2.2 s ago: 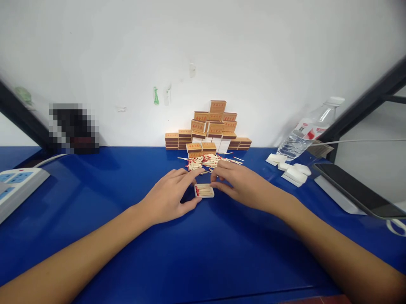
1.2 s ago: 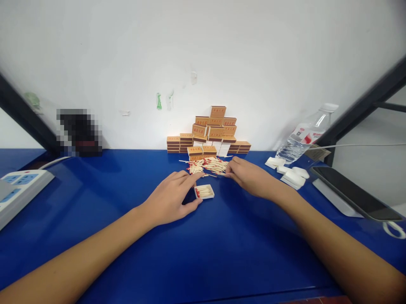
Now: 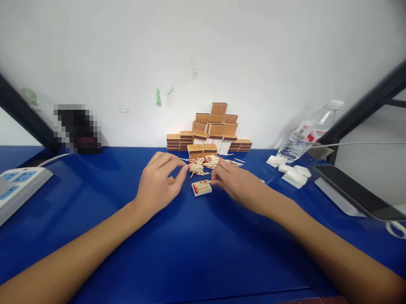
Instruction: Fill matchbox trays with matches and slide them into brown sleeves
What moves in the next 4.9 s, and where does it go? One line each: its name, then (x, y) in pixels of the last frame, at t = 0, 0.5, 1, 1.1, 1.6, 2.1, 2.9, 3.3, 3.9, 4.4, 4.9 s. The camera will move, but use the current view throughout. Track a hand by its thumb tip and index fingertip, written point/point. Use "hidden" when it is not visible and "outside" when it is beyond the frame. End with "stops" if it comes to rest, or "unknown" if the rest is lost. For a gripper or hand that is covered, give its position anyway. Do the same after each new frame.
white matchbox tray: (202, 188) (202, 188) (202, 188) (202, 188) (202, 188) (202, 189) (206, 183) (206, 190) (207, 191) (203, 189) (208, 195)
red-tipped matchstick: (189, 165) (193, 171) (196, 171) (197, 170) (202, 175) hidden hidden hidden hidden hidden hidden
red-tipped matchstick: hidden hidden hidden hidden hidden hidden (213, 167) (212, 174) (208, 176) hidden hidden
left hand: (188, 167)/(188, 169) (192, 172)/(193, 174) (194, 171)/(195, 174) (196, 171)/(196, 176) (206, 186)/(203, 179) (201, 195)/(195, 188) (202, 190)/(198, 182) (202, 197)/(200, 188) (202, 200)/(202, 190) (199, 196)/(197, 187) (203, 202)/(202, 193)
right hand: (213, 181)/(215, 184) (207, 182)/(206, 187) (202, 180)/(202, 183) (201, 178)/(201, 180) (204, 175)/(205, 177) (204, 188)/(205, 189) (217, 169)/(222, 173) (219, 174)/(223, 179) (214, 177)/(214, 179) (215, 174)/(217, 177) (203, 178)/(206, 177)

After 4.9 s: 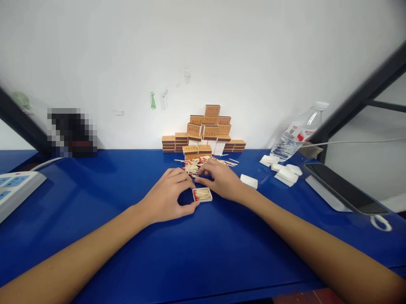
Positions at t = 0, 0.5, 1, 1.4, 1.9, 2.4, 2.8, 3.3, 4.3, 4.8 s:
white matchbox tray: (202, 195) (197, 188) (199, 192) stops
red-tipped matchstick: hidden (203, 176) (199, 188) hidden hidden hidden hidden hidden hidden hidden
red-tipped matchstick: hidden hidden hidden hidden hidden hidden hidden hidden (209, 174) (198, 186)
left hand: (198, 202)/(196, 193) (194, 195)/(191, 187) (196, 198)/(194, 189) (196, 199)/(194, 190) (197, 199)/(194, 191) (198, 200)/(196, 191) (195, 195)/(194, 189) (192, 190)/(190, 190) (197, 202)/(196, 192) (197, 202)/(193, 192)
right hand: (198, 178)/(201, 177) (210, 174)/(212, 179) (204, 191)/(204, 191) (203, 189)/(204, 190) (200, 193)/(202, 195) (199, 190)/(200, 191) (198, 190)/(200, 190) (203, 183)/(203, 184) (214, 173)/(216, 175) (202, 183)/(203, 186)

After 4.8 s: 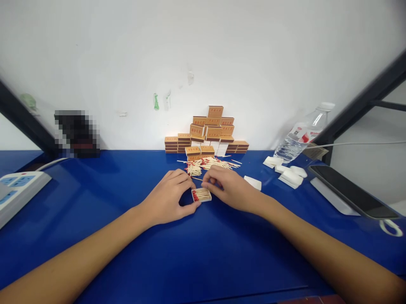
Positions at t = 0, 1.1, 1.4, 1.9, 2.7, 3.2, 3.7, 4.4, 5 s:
red-tipped matchstick: hidden hidden hidden (211, 176) (207, 183) (202, 192) (202, 189) hidden hidden
right hand: (204, 185)/(206, 187) (215, 169)/(218, 170) (215, 170)/(218, 171) (218, 175)/(221, 177) (212, 183)/(215, 186) (205, 193)/(208, 192) (209, 189)/(211, 191) (210, 197)/(209, 199) (206, 203)/(207, 203)

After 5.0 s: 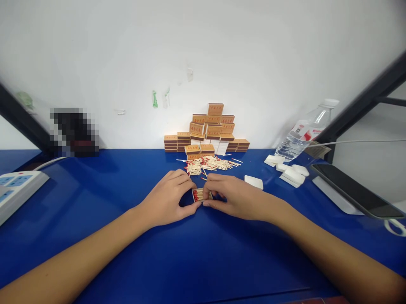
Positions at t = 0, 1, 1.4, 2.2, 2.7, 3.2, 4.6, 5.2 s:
red-tipped matchstick: hidden (205, 178) (205, 180) (207, 177) (206, 178) (202, 189) hidden hidden
right hand: (206, 202)/(207, 202) (210, 182)/(213, 184) (212, 179)/(215, 182) (211, 176)/(214, 177) (214, 175)/(217, 180) (209, 188)/(209, 190) (208, 185)/(207, 186) (206, 187)/(205, 190)

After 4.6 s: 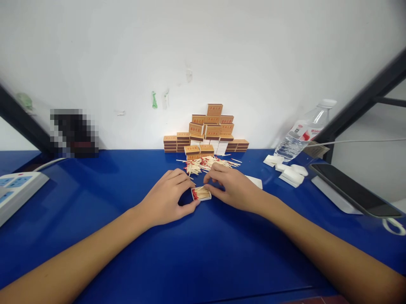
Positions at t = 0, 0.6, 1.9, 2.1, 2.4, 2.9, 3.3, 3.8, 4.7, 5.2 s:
white matchbox tray: (201, 194) (201, 194) (200, 191) (200, 191) (200, 191) (205, 185) (206, 186) (208, 181) (209, 173) (208, 169)
brown matchbox sleeve: hidden hidden (168, 187) (166, 186) (176, 181) (185, 183) (186, 184) (188, 181) (192, 174) (197, 170)
left hand: (199, 200)/(195, 191) (198, 200)/(195, 191) (174, 186)/(162, 180) (171, 191)/(158, 187) (176, 189)/(173, 182) (183, 191)/(189, 178) (186, 191)/(192, 176) (187, 188)/(195, 173) (191, 178)/(194, 168) (194, 177)/(194, 162)
right hand: (208, 185)/(207, 186) (206, 187)/(204, 190) (249, 135)/(251, 138) (228, 155)/(229, 155) (206, 201)/(206, 190) (213, 194)/(207, 181) (215, 192)/(210, 181) (216, 188)/(211, 176) (210, 177)/(213, 171) (204, 179)/(199, 163)

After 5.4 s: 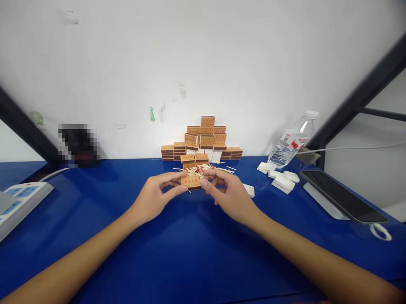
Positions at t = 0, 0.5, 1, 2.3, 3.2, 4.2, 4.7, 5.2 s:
brown matchbox sleeve: (191, 181) (191, 182) (194, 189) (191, 186) (192, 185) (191, 181) (172, 163) (167, 145)
left hand: (189, 188)/(189, 174) (188, 186)/(189, 174) (192, 198)/(192, 181) (189, 194)/(190, 178) (190, 195)/(191, 178) (189, 188)/(187, 172) (170, 168)/(166, 159) (165, 148)/(162, 140)
right hand: (200, 182)/(200, 175) (197, 184)/(198, 179) (196, 187)/(200, 186) (208, 175)/(207, 176) (208, 178)/(208, 179) (196, 190)/(188, 170) unknown

